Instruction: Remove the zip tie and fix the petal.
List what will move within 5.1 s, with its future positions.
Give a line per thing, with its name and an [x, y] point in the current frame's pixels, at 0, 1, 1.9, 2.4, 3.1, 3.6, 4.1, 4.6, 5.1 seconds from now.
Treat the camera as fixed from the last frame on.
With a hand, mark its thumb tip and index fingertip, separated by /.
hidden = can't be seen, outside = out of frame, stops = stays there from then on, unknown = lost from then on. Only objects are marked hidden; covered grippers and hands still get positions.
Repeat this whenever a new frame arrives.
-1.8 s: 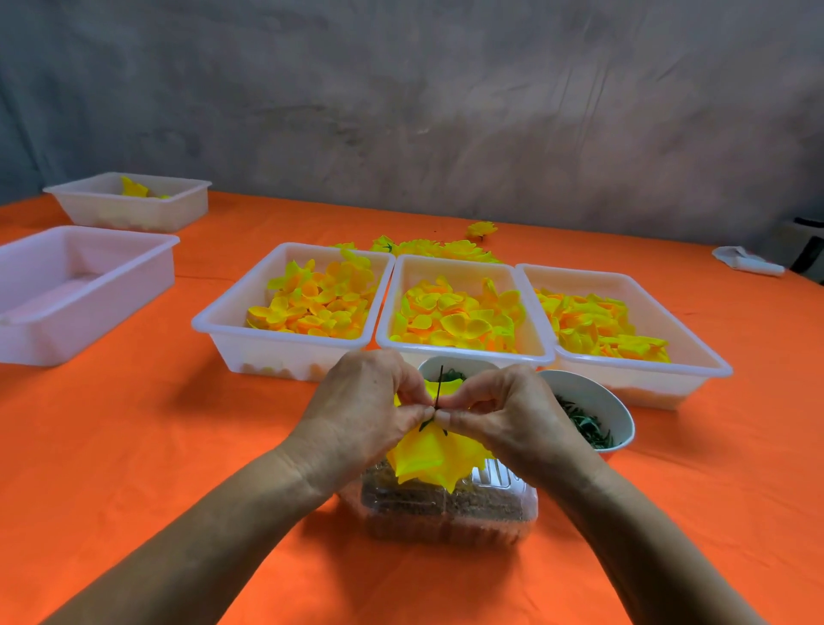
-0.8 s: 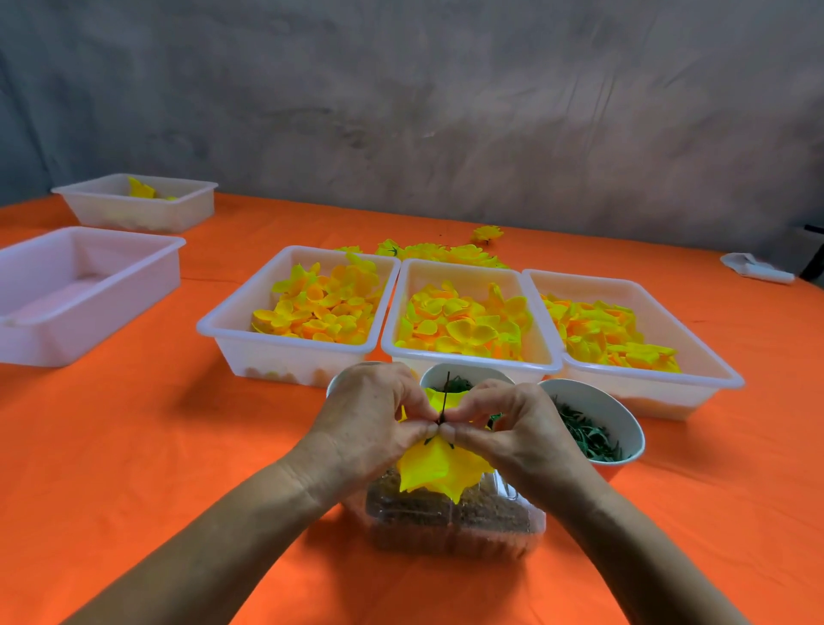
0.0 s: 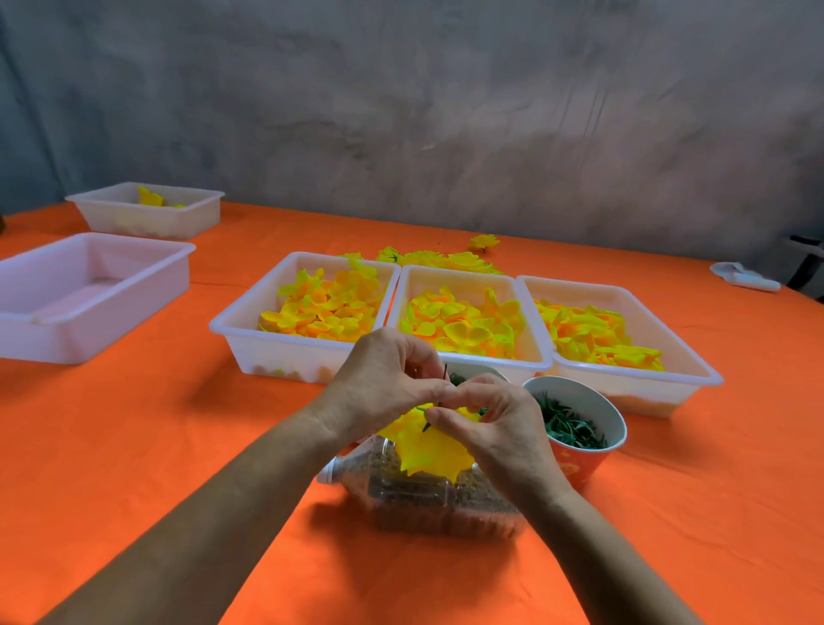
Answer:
yellow fabric rose: [431, 441] [424, 436] [433, 442] [433, 439] [433, 440] [431, 423] [432, 394] [443, 363] [464, 352]
left hand: [458, 389]/[446, 389] [458, 389]/[440, 395] [452, 400]/[443, 400] [452, 402]/[443, 400] [440, 417]/[436, 403] [376, 396]/[385, 386] [424, 433]/[409, 428] [439, 420]/[436, 410] [440, 419]/[438, 414]
right hand: [423, 409]/[430, 405] [425, 405]/[440, 415] [421, 424]/[427, 414] [420, 422]/[426, 412] [424, 416]/[432, 413] [427, 399]/[433, 401] [433, 364]/[438, 366] [447, 339]/[447, 341] [479, 336]/[472, 334]

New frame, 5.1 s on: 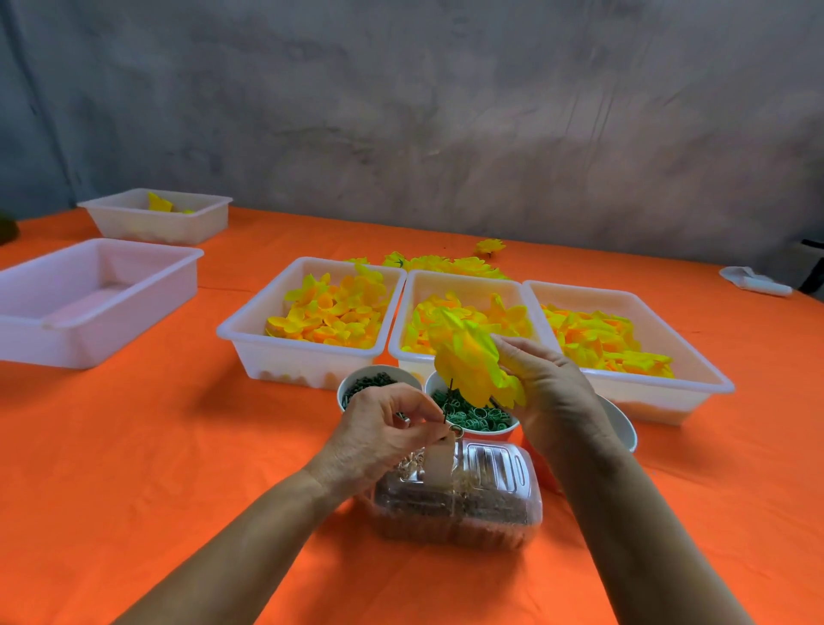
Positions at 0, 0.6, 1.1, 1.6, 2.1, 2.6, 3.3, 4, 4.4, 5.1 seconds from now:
yellow fabric rose: [471, 360] [502, 337] [491, 334] [462, 330] [465, 322] [455, 335] [471, 328] [480, 330] [492, 331] [484, 328]
left hand: [446, 426]/[445, 422] [476, 398]/[455, 365] [450, 291]/[440, 308] [455, 302]/[449, 299] [467, 275]/[454, 296] [451, 311]/[445, 300] [455, 314]/[444, 308] [448, 294]/[440, 294] [459, 318]/[458, 330] [451, 316]/[447, 312]
right hand: [486, 343]/[480, 342] [507, 340]/[495, 335] [489, 336]/[473, 329] [465, 336]/[454, 325] [469, 334]/[461, 333] [454, 345]/[445, 350] [466, 343]/[458, 330] [468, 348]/[467, 333] [486, 343]/[482, 322] [472, 342]/[475, 328]

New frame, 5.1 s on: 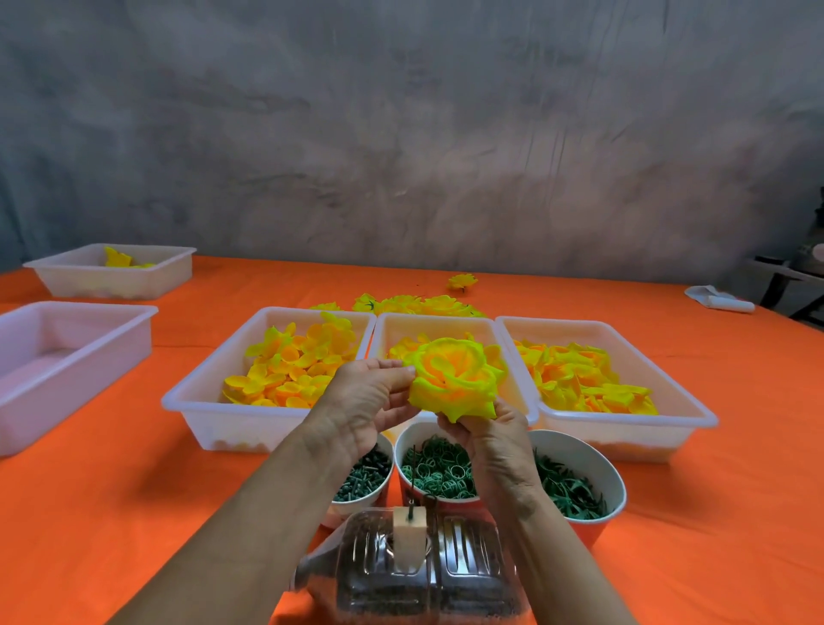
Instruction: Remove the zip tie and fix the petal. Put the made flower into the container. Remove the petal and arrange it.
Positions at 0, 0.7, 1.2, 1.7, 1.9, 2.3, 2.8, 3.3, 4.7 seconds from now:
yellow fabric rose: [455, 378] [444, 345] [455, 345] [442, 309] [434, 275] [431, 298] stops
left hand: [417, 371]/[411, 366] [396, 332]/[398, 322] [424, 331]/[421, 326] [389, 339]/[397, 337] [378, 340]/[386, 336] [372, 342]/[378, 339] [322, 343]/[326, 342] [297, 360]/[296, 357] [325, 347]/[315, 349]
right hand: [441, 397]/[442, 383] [443, 352]/[440, 343] [452, 349]/[450, 335] [431, 321]/[435, 317] [421, 287]/[426, 282] [419, 316]/[417, 309] [404, 357]/[395, 349] [372, 354]/[362, 346] [330, 337]/[324, 340]

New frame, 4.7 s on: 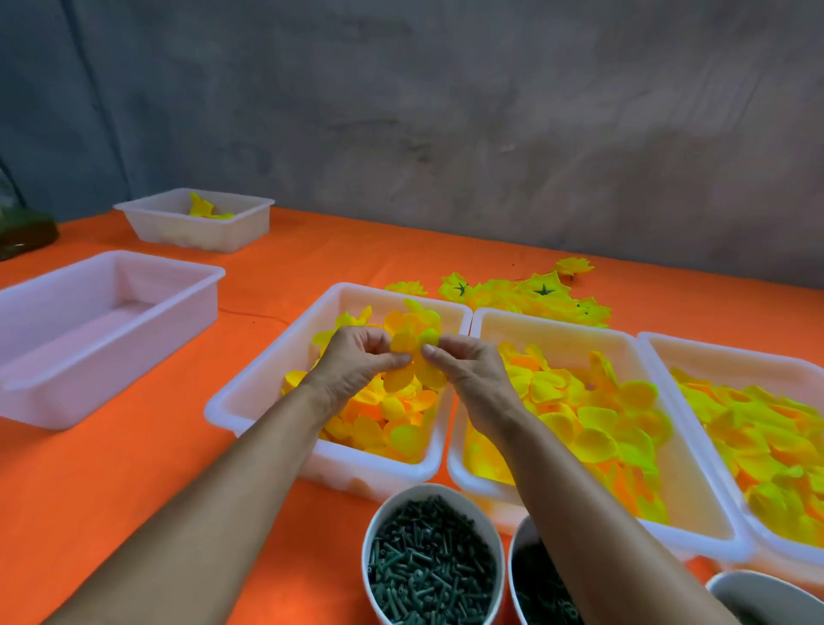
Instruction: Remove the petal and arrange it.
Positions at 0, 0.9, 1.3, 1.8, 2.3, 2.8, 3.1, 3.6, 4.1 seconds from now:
small yellow petal piece: [412, 357] [424, 374] [418, 350] [450, 345] [483, 343] [410, 372] [413, 366] [400, 352] [400, 367]
small yellow petal piece: [409, 360] [422, 377] [410, 352] [392, 336] [368, 332] hidden hidden hidden hidden
left hand: [411, 358]/[398, 360] [428, 358]/[416, 362] [387, 346]/[391, 338] [371, 336]/[374, 329] [350, 334]/[360, 328] [369, 339]/[361, 352] [373, 356]/[381, 356] [404, 353]/[386, 355] [389, 365]/[385, 374]
right hand: [419, 347]/[411, 351] [407, 368]/[444, 373] [435, 339]/[431, 344] [463, 339]/[457, 337] [489, 342]/[490, 341] [411, 359]/[421, 354] [420, 350]/[425, 351] [416, 362]/[418, 349] [425, 352]/[422, 343]

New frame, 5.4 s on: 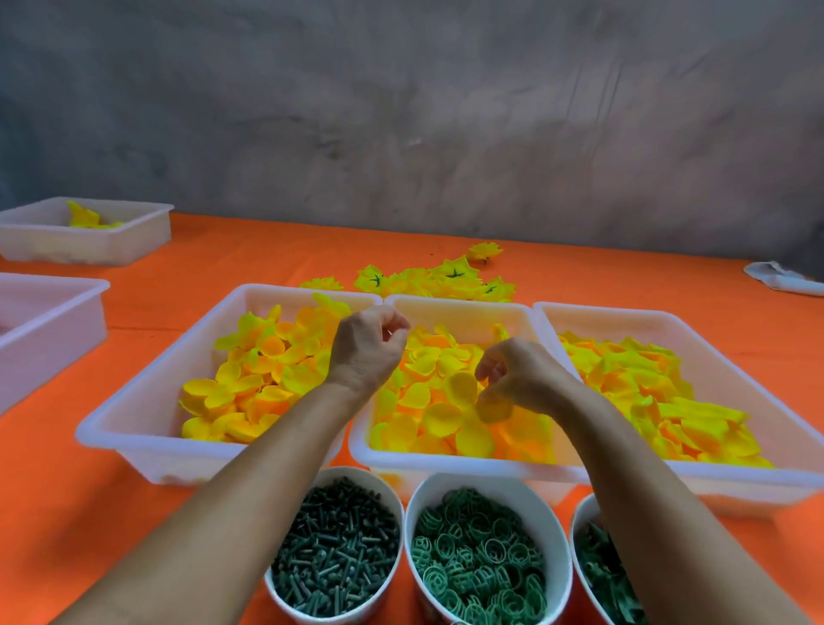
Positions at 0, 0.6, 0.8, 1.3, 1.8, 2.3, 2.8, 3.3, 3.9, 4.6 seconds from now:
yellow four-lobed petal piece: [466, 412] [433, 343] [422, 338] [440, 332] [442, 329] [448, 335] [459, 347] [423, 333] [439, 333] [445, 332]
yellow four-lobed petal piece: [466, 412] [433, 343] [422, 338] [440, 332] [442, 329] [448, 335] [459, 347] [423, 333] [439, 333] [445, 332]
left hand: [400, 328]/[408, 328] [425, 338]/[423, 334] [411, 330]/[410, 329] [413, 325]/[421, 322] [417, 334]/[409, 338] [413, 333]/[416, 337] [430, 346]/[414, 333] [427, 340]/[424, 339] [437, 361]/[440, 346] [437, 364]/[442, 345]
right hand: [481, 398]/[474, 380] [451, 329]/[455, 318] [452, 329]/[442, 332] [471, 317]/[468, 314] [466, 311]/[471, 310] [474, 324]/[461, 322] [472, 332]/[476, 344] [419, 362]/[422, 337] [441, 339]/[438, 347] [437, 351]/[435, 343]

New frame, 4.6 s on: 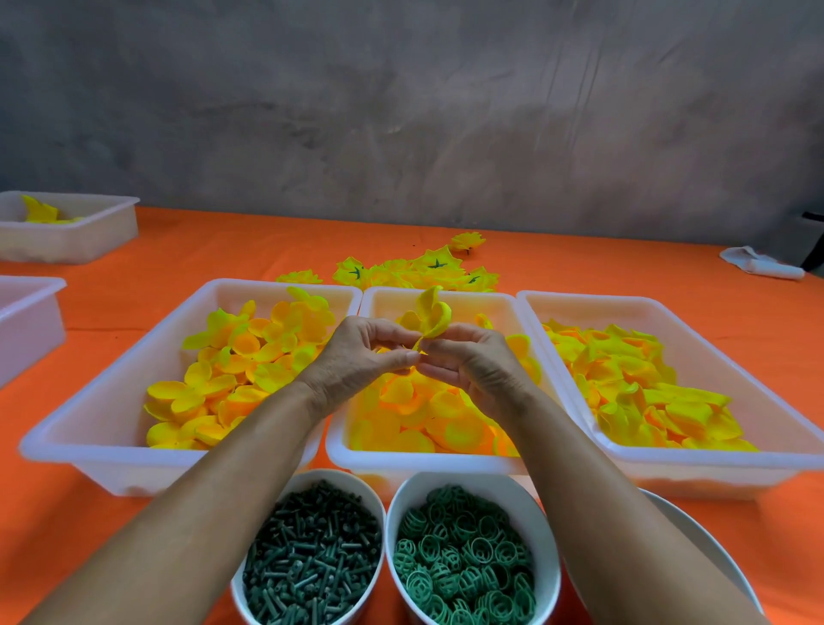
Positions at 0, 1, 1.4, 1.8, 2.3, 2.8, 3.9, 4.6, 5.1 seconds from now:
yellow four-lobed petal piece: [426, 325] [423, 324] [426, 322] [424, 324] [423, 333] [422, 335] [499, 302] [434, 333] [428, 339]
yellow four-lobed petal piece: [426, 325] [423, 324] [424, 323] [421, 327] [416, 338] [413, 344] [435, 380] [438, 423] [438, 423]
left hand: [419, 358]/[424, 338] [409, 349]/[411, 355] [409, 348]/[414, 353] [404, 338]/[407, 346] [390, 327]/[399, 338] [406, 325]/[406, 336] [430, 381]/[431, 371] [422, 334]/[400, 311] [426, 354]/[421, 330]
right hand: [418, 344]/[417, 336] [410, 344]/[414, 335] [410, 346]/[411, 334] [411, 348]/[410, 335] [430, 339]/[424, 337] [427, 332]/[432, 349] [502, 300]/[497, 308] [415, 337]/[429, 348] [418, 344]/[431, 353]

